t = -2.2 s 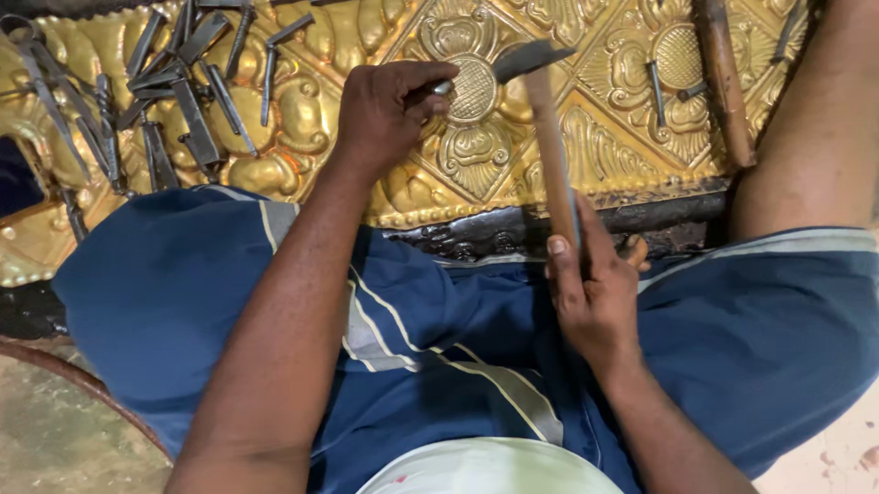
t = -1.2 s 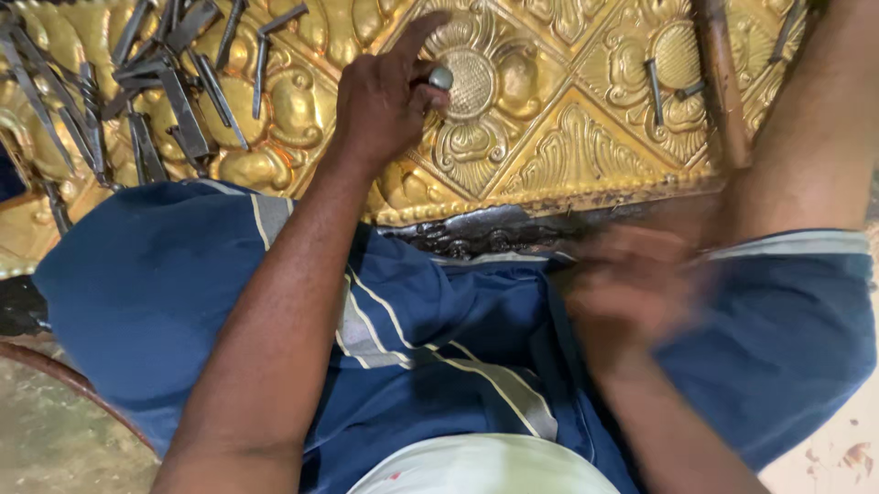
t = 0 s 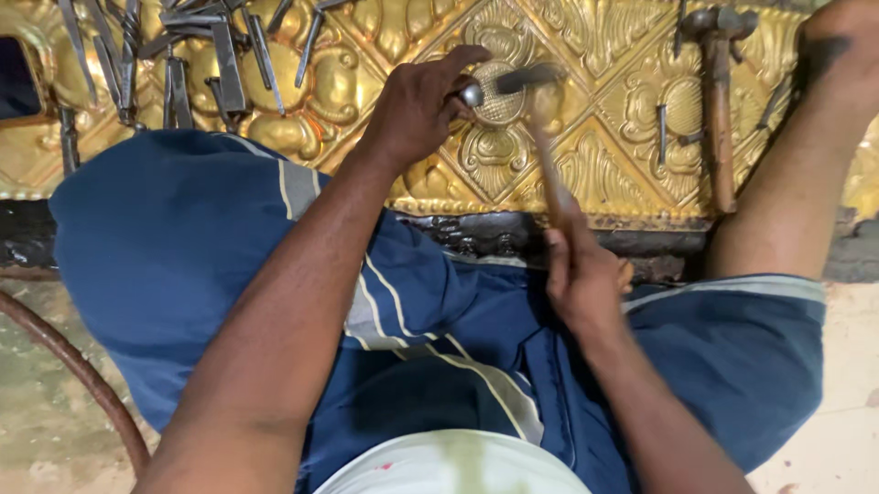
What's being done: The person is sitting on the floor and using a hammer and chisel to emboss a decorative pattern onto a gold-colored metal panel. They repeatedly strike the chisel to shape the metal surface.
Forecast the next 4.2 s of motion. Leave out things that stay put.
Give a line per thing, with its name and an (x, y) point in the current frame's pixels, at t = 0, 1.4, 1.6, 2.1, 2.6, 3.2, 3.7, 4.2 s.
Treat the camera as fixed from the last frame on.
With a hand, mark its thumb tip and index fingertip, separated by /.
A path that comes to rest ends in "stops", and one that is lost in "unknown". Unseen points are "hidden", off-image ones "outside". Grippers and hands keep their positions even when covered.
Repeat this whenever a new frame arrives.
cross-peen hammer with light wooden handle: (549, 172) (584, 147) (602, 146) (653, 143) (840, 253) (710, 105) (694, 105) (632, 97)
steel chisel with round head: (467, 95) (456, 108) (458, 103) (444, 86) (449, 93) (441, 90) (445, 88) (455, 90)
left hand: (468, 100)/(488, 50) (450, 107)/(471, 49) (450, 112)/(468, 53) (435, 94)/(451, 61) (438, 99)/(453, 55) (425, 99)/(448, 47) (428, 97)/(447, 45) (442, 103)/(456, 52)
right hand: (581, 231)/(589, 211) (607, 224)/(619, 203) (661, 248)/(672, 233) (625, 235)/(654, 197) (649, 230)/(707, 181) (678, 205)/(728, 160) (672, 220)/(708, 175) (622, 217)/(651, 166)

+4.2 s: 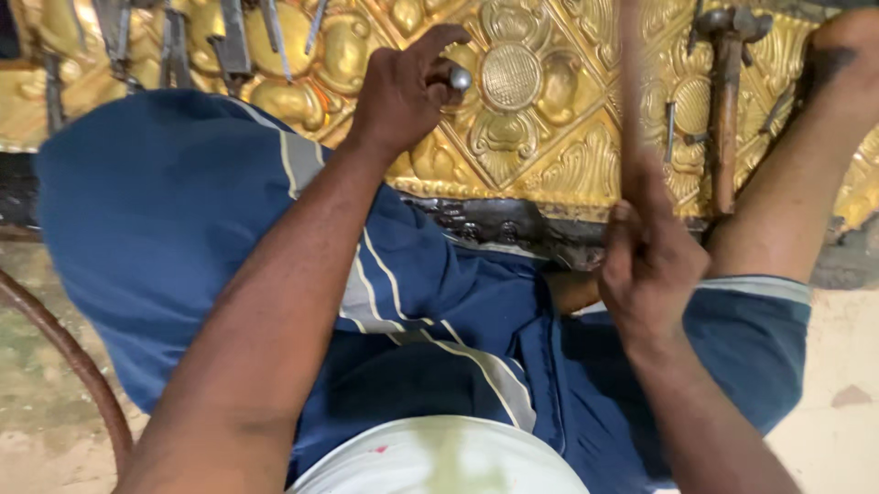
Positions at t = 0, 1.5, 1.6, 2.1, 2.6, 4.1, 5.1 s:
cross-peen hammer with light wooden handle: (633, 103) (617, 173) (611, 156) (583, 118) (564, 156) (535, 111) hidden
steel chisel with round head: (456, 80) (431, 0) (447, 7) (448, 23) (452, 34) (450, 33) (461, 40)
left hand: (441, 92)/(461, 41) (445, 14)/outside (455, 21)/outside (443, 35)/outside (446, 38)/outside (444, 44)/outside (456, 52)/outside
right hand: (613, 219)/(646, 171) (584, 231)/(588, 208) (585, 234)/(598, 197) (579, 204)/(605, 153) (559, 178)/(579, 139) (569, 172)/(585, 126) (693, 185)/(675, 189)

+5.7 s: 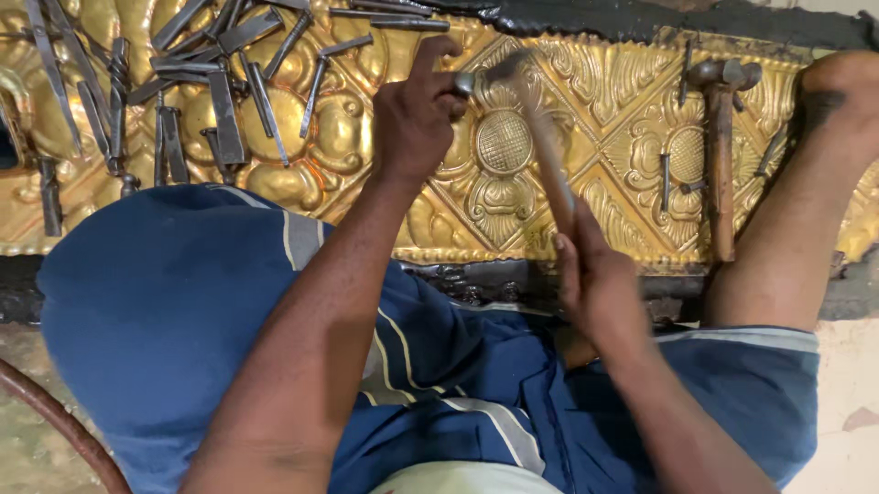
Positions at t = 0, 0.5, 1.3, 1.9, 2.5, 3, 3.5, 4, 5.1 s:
cross-peen hammer with light wooden handle: (551, 172) (567, 172) (541, 176) hidden hidden (794, 336) (687, 261) (597, 198) hidden
steel chisel with round head: (460, 85) (463, 91) (465, 93) (477, 101) (484, 108) (492, 116) (493, 128) (496, 85) (448, 84)
left hand: (456, 93)/(455, 49) (458, 96)/(456, 46) (464, 100)/(466, 44) (465, 101)/(480, 55) (475, 108)/(492, 61) (484, 116)/(499, 68) (486, 123)/(508, 77) (460, 90)/(496, 54) (447, 95)/(446, 48)
right hand: (567, 231)/(577, 206) (589, 235)/(593, 206) (567, 255)/(584, 221) (728, 259)/(729, 239) (667, 300)/(666, 282) (604, 275)/(601, 269) (544, 271)/(551, 255) (560, 285)/(559, 273) (572, 260)/(586, 231)

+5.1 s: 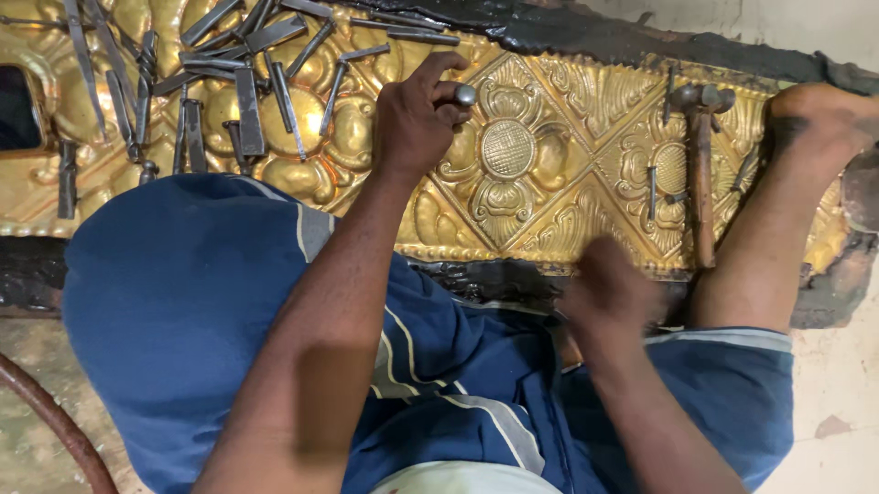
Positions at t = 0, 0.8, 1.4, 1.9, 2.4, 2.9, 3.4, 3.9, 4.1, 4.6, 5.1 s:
cross-peen hammer with light wooden handle: hidden (812, 205) (647, 182) (549, 168) (556, 174) (562, 180) (568, 185) (713, 208) (561, 198) (539, 207) (526, 287)
steel chisel with round head: (461, 96) (462, 95) (464, 95) (465, 98) (471, 98) (480, 105) (484, 119) (494, 120) (491, 126) (488, 135) (460, 103)
left hand: (460, 106)/(462, 63) (457, 103)/(455, 62) (458, 105)/(460, 62) (463, 108)/(464, 66) (464, 109)/(471, 65) (479, 118)/(481, 69) (482, 114)/(493, 71) (482, 121)/(498, 79) (484, 116)/(506, 78) (479, 113)/(506, 85) unknown
right hand: (574, 260)/(588, 233) (714, 258)/(749, 229) (639, 239)/(658, 210) (592, 232)/(613, 191) (727, 239)/(703, 238) (651, 241)/(663, 218) (590, 257)/(598, 247) (588, 275)/(627, 242) (571, 274)/(599, 240) (548, 275)/(570, 245) (539, 340)/(545, 305)

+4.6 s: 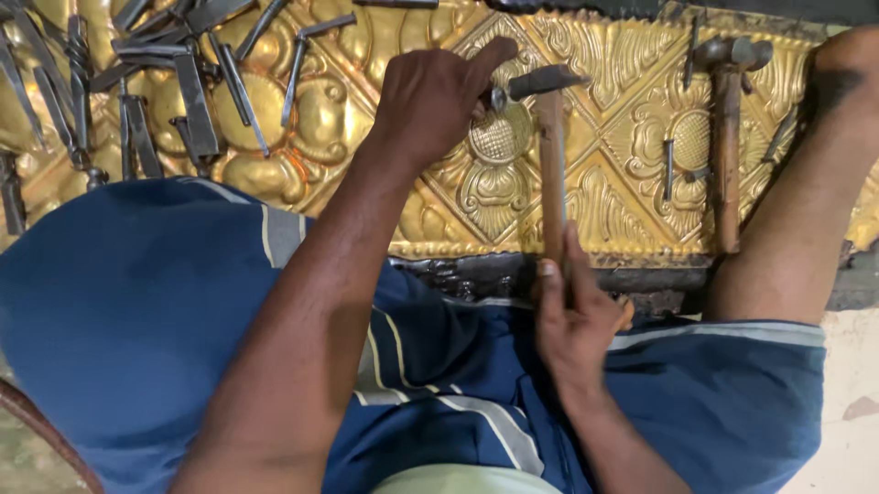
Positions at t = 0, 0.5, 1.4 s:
cross-peen hammer with light wooden handle: (552, 185) (534, 272) (455, 282)
steel chisel with round head: (493, 99) (460, 59) outside
right hand: (560, 264)/(586, 230) (548, 333)/(556, 292) (485, 332)/(477, 297)

